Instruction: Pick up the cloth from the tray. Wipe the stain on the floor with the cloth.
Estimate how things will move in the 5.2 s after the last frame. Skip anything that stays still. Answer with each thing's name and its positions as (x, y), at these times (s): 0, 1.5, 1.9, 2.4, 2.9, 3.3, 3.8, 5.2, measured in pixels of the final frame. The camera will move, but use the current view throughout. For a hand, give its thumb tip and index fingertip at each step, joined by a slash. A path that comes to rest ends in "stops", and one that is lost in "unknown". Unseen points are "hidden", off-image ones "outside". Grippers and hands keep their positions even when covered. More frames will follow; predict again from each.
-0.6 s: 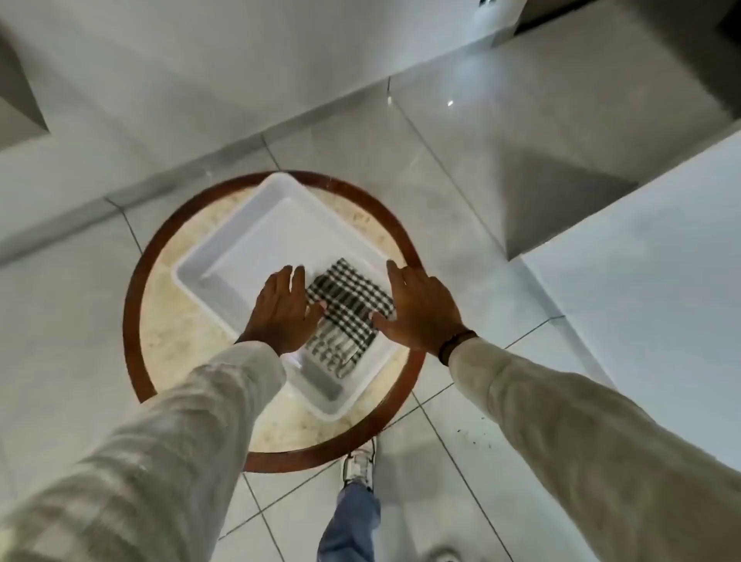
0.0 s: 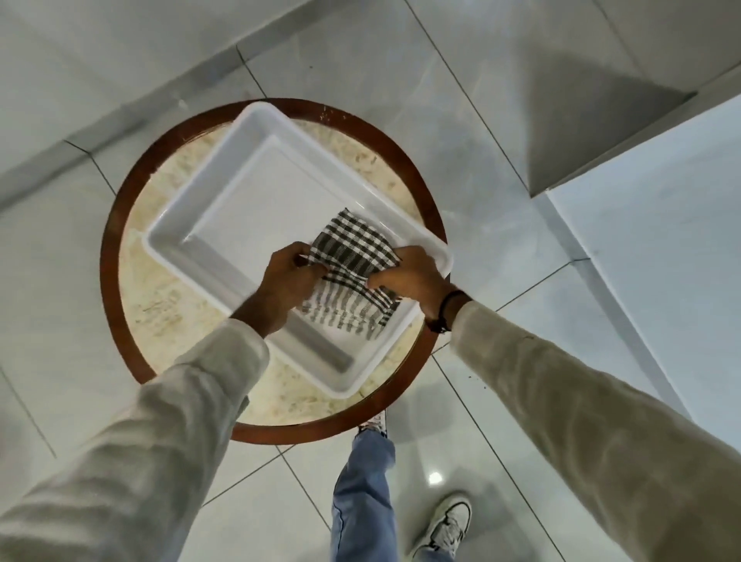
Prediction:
black and white checked cloth: (351, 272) (549, 441) (512, 412) (501, 403) (509, 372) (491, 378) (505, 377) (491, 395)
left hand: (321, 273)/(326, 264) (507, 374)/(513, 359) (460, 352)/(468, 335) stops
right hand: (367, 288)/(373, 274) (555, 437)/(553, 438) (520, 406)/(530, 402) (483, 401)/(503, 389) (491, 368)/(508, 357) (473, 380)/(485, 364) (492, 381)/(501, 364) (478, 386)/(498, 380)

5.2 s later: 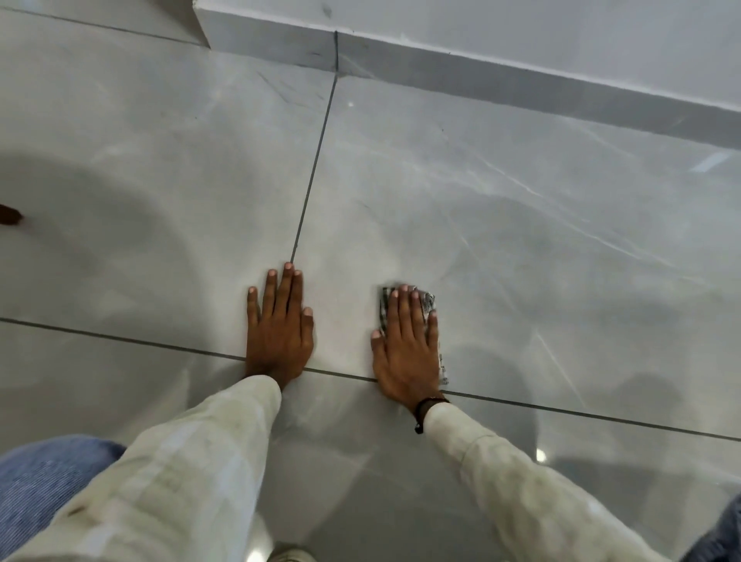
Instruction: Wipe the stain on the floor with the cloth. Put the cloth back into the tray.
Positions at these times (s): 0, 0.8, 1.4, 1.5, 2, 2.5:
black and white checked cloth: (410, 324) (413, 342) (461, 282) (469, 287) hidden hidden
left hand: (301, 311)/(292, 273) (377, 299)/(388, 286) (403, 272)/(421, 279) (403, 277)/(414, 269) unknown
right hand: (379, 333)/(397, 293) (412, 321)/(423, 313) (472, 237)/(447, 247) (515, 254)/(491, 263) unknown

